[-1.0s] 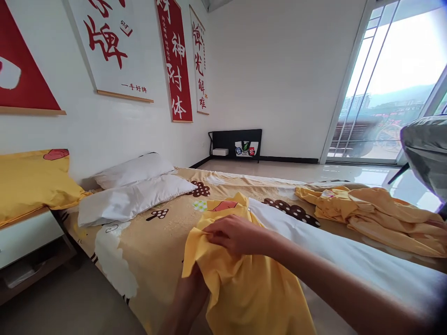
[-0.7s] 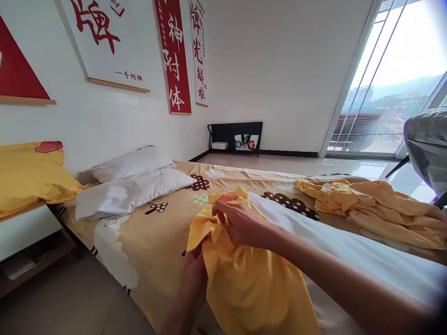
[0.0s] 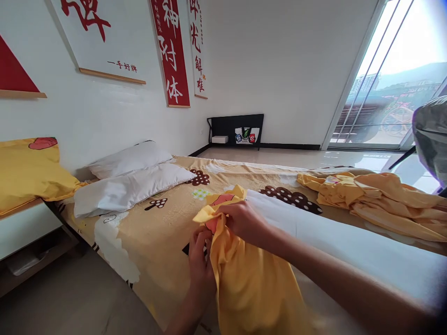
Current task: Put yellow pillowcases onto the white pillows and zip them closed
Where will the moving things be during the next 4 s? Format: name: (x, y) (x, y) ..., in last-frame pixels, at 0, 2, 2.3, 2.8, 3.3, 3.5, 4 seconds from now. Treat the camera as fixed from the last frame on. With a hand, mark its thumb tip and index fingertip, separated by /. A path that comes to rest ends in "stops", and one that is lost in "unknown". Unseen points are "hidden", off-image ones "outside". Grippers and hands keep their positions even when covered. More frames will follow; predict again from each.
yellow pillowcase: (251, 268) (236, 273) (234, 267) (229, 265) (229, 265) (231, 262) (236, 262)
right hand: (224, 220)/(220, 227) (201, 251)/(198, 247) (219, 222)/(218, 216) (228, 216)/(222, 218) (202, 227)/(202, 229) (207, 214)/(206, 217) (219, 200)/(219, 205)

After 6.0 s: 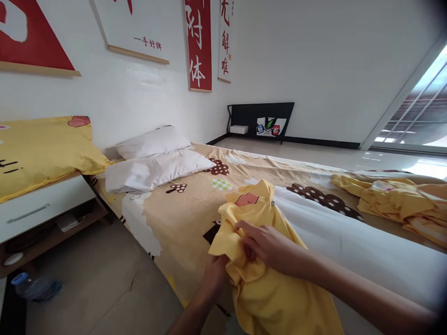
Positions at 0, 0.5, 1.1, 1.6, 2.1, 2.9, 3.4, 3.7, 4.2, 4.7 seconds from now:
yellow pillowcase: (269, 274) (267, 273) (266, 274) (264, 272) (264, 270) (264, 271) (266, 272) (266, 250) (256, 247) (259, 260)
right hand: (243, 238)/(234, 239) (234, 243)/(232, 245) (229, 233)/(228, 240) (228, 230)/(226, 233) (222, 234)/(224, 232) (220, 233)/(223, 236) (215, 238)/(219, 240) (224, 257)/(226, 258) (267, 305)/(265, 317) (300, 244)/(322, 259)

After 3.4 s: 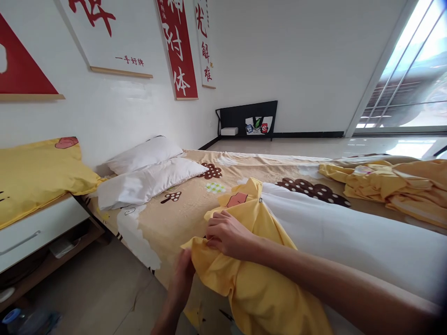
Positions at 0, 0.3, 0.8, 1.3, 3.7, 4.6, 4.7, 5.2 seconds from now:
yellow pillowcase: (258, 268) (256, 246) (247, 245) (253, 258) (252, 244) (245, 246) (246, 248) (249, 253)
white pillow: (349, 251) (349, 251) (349, 251) (349, 251) (415, 301) (439, 304) (417, 290) (320, 227)
left hand: (195, 248)/(203, 244) (216, 251)/(215, 243) (203, 229)/(209, 226) (202, 238)/(206, 230) outside outside outside unknown
right hand: (208, 242)/(211, 244) (216, 259)/(218, 260) (258, 300)/(257, 312) (286, 237)/(307, 248) outside/(349, 310) (329, 320)/(331, 325) unknown

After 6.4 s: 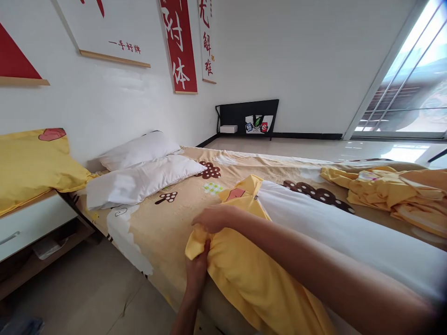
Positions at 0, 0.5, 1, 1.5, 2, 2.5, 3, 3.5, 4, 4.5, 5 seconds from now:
yellow pillowcase: (251, 265) (248, 266) (246, 265) (246, 264) (242, 261) (241, 259) (240, 257) (237, 260) (241, 266) stops
left hand: (209, 239)/(206, 234) (197, 241)/(198, 233) (201, 239)/(204, 232) (207, 240)/(205, 238) (192, 236)/(197, 223) (195, 239)/(201, 220) (186, 232)/(195, 214) (181, 238)/(187, 225) (186, 233)/(190, 230) (184, 234)/(188, 232) (190, 241)/(188, 229)
right hand: (208, 229)/(196, 227) (201, 220)/(201, 221) (201, 230)/(199, 229) (206, 229)/(202, 232) (202, 225)/(203, 223) (209, 223)/(211, 225) (188, 223)/(196, 223) (184, 214)/(186, 216) (190, 231)/(184, 230) (189, 233)/(181, 229) (193, 236)/(191, 230)

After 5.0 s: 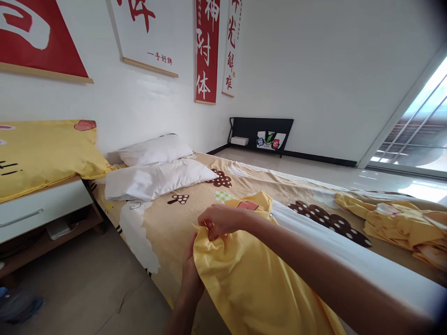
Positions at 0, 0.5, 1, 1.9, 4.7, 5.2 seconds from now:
yellow pillowcase: (260, 274) (253, 273) (255, 275) (253, 276) (243, 278) (232, 260)
white pillow: (356, 277) (356, 277) (356, 277) (356, 277) (356, 277) (411, 322)
left hand: (210, 245)/(205, 232) (209, 245)/(209, 240) (212, 249)/(207, 242) (203, 238)/(206, 238) (200, 244)/(185, 255) (200, 242)/(192, 254)
right hand: (212, 240)/(211, 234) (204, 229)/(208, 229) (208, 241)/(210, 243) (207, 241)/(208, 247) unknown

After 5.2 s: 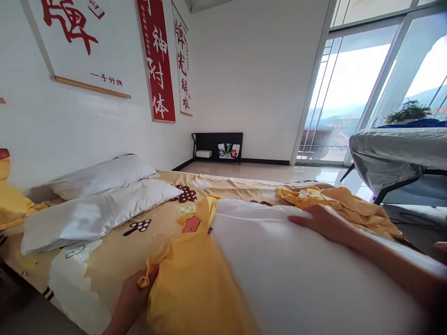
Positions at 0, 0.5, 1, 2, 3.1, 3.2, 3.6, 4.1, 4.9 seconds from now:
yellow pillowcase: (196, 277) (190, 226) (176, 238) (176, 235) (188, 223) (189, 223) (213, 215) (203, 212) (210, 224)
white pillow: (314, 274) (353, 255) (345, 281) (308, 261) (346, 272) (350, 274) (370, 273) (337, 250) (318, 247)
left hand: (159, 270)/(151, 288) (175, 231)/(169, 237) (198, 195)/(197, 185) (181, 209)/(182, 202) (214, 193)/(217, 187) (215, 194)/(219, 186) (274, 191)/(277, 191) (232, 200)/(234, 201) (182, 184)/(188, 193)
right hand: (291, 209)/(305, 224) (318, 188)/(342, 198) (277, 222)/(283, 201) (212, 224)/(206, 203) (240, 220)/(231, 198) (262, 216)/(250, 188) (273, 207)/(270, 212) (271, 197)/(274, 168) (267, 189)/(268, 191)

